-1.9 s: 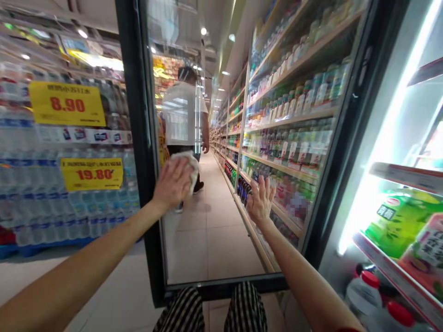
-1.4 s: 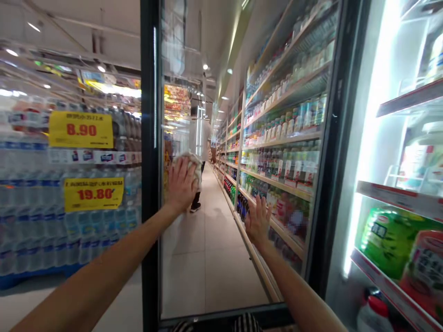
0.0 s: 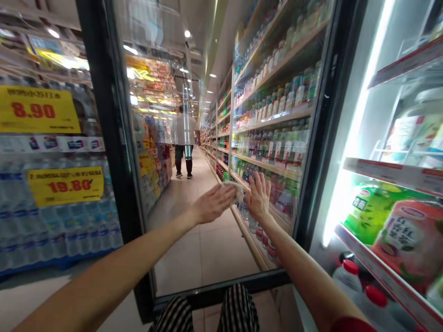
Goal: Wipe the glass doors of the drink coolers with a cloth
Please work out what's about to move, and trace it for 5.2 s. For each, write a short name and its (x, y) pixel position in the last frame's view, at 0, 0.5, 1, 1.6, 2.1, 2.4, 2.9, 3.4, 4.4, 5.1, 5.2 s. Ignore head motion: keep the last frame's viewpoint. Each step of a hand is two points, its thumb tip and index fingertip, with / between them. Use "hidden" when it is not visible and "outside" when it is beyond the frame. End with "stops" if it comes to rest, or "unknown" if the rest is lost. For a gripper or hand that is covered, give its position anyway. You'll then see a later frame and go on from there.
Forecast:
off-white cleaning cloth: (233, 192) (246, 205) (245, 177) (252, 181) (229, 184) (287, 190) (298, 197) (283, 181) (236, 153) (242, 124) (232, 116)
framed glass cooler door: (220, 134) (220, 134) (220, 134) (220, 134) (220, 134) (220, 134) (220, 134) (220, 134) (222, 122) (219, 120) (217, 118)
left hand: (222, 200)/(233, 191) (236, 209)/(250, 204) (239, 193)/(249, 182) (243, 190)/(253, 179) (210, 196)/(212, 175) (211, 194)/(212, 175) (211, 198)/(213, 179) (211, 199)/(213, 180) (188, 171)/(187, 150) (147, 156)/(132, 127) (140, 156)/(123, 126)
right hand: (249, 192)/(250, 177) (265, 201)/(269, 186) (266, 201)/(270, 187) (267, 201)/(271, 186) (231, 194)/(231, 186) (279, 195)/(284, 184) (281, 197)/(288, 188) (268, 189)/(273, 177) (236, 167)/(234, 153) (225, 136)/(226, 121) (214, 134)/(216, 117)

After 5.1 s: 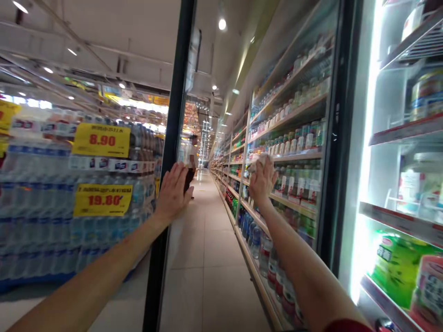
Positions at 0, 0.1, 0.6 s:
off-white cleaning cloth: (262, 165) (255, 159) (249, 177)
left hand: (191, 187)/(188, 167) (187, 187)/(184, 166) (185, 208)/(184, 192)
right hand: (248, 173)/(250, 162) (240, 171)/(242, 159) (236, 191)/(235, 179)

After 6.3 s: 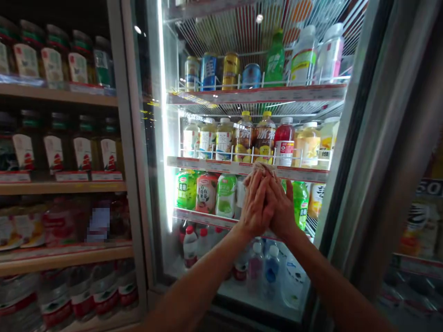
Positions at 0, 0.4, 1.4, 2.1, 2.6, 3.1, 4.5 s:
off-white cleaning cloth: (261, 175) (201, 161) (165, 183) (226, 206) (210, 192) (295, 205) (251, 181)
left hand: (275, 205)/(270, 178) (211, 173)/(206, 160) (184, 192)/(177, 179) (230, 220)/(233, 205) (202, 223)/(190, 202) (168, 264)/(170, 248) (257, 191)/(249, 170)
right hand: (266, 197)/(264, 178) (277, 194)/(283, 177) (267, 203)/(263, 193) (260, 207)/(254, 196) (202, 212)/(197, 200) (274, 217)/(280, 201) (255, 198)/(264, 173)

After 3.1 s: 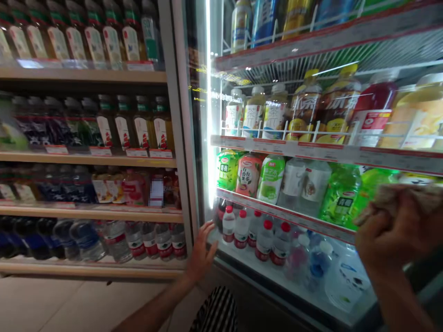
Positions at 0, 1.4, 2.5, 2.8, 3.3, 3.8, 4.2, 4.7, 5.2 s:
off-white cleaning cloth: (405, 201) (337, 161) (291, 158) (256, 141) (283, 168) (283, 192) (266, 180) (272, 187) (269, 177)
left hand: (216, 236)/(217, 222) (350, 175)/(336, 146) (280, 169)/(292, 153) (264, 159)/(267, 140) (273, 179)/(283, 168) (270, 200)/(283, 189) (264, 195)/(272, 181) (261, 194)/(269, 181) (260, 182)/(272, 173)
right hand: (352, 212)/(374, 193) (339, 185)/(363, 150) (352, 172)/(354, 150) (352, 173)/(353, 151) (353, 175)/(351, 157) (354, 177)/(350, 160) (353, 178)/(348, 162) (356, 182)/(346, 168) (355, 184)/(343, 171)

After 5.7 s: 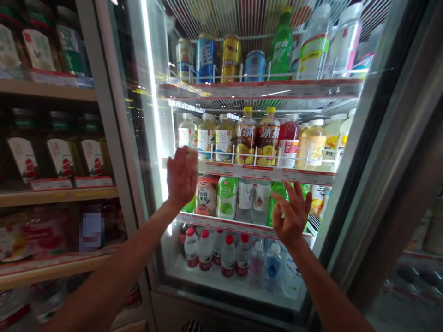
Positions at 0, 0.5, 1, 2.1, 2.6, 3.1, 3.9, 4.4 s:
off-white cleaning cloth: (187, 158) (189, 145) (244, 174) (328, 215) (310, 215) (242, 215) (190, 219) (166, 239)
left hand: (198, 177)/(198, 162) (212, 167)/(208, 146) (213, 189)/(201, 166) (224, 209)/(215, 191) (228, 238)/(227, 222) (205, 239)/(202, 223) (172, 234)/(163, 218) (151, 242)/(147, 225)
right hand: (279, 204)/(272, 196) (281, 205)/(275, 193) (232, 194)/(227, 177) (311, 230)/(319, 215) (287, 235)/(290, 222) (241, 236)/(230, 223) (192, 235)/(181, 226) (166, 244)/(155, 237)

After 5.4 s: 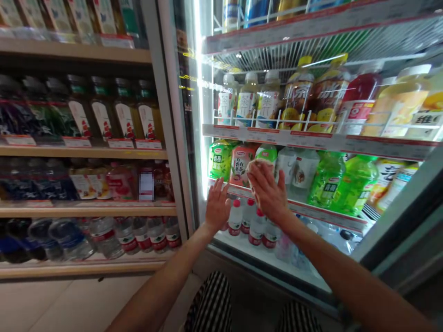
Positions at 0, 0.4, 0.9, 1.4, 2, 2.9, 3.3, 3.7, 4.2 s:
off-white cleaning cloth: (260, 171) (292, 177) (305, 216) (369, 224) (407, 203) (319, 176) (227, 152) (270, 154) (210, 145)
left hand: (228, 200)/(229, 185) (252, 208)/(259, 194) (272, 215)/(281, 201) (295, 220)/(311, 206) (295, 211)/(307, 195) (328, 201)/(334, 175) (248, 167)/(243, 149) (274, 174)/(284, 156) (229, 161)/(224, 145)
right hand: (254, 197)/(243, 185) (278, 203)/(271, 189) (307, 220)/(298, 208) (351, 228)/(354, 212) (358, 217)/(379, 200) (324, 204)/(351, 184) (354, 186)/(379, 165) (342, 182)/(362, 159) (323, 176)/(335, 154)

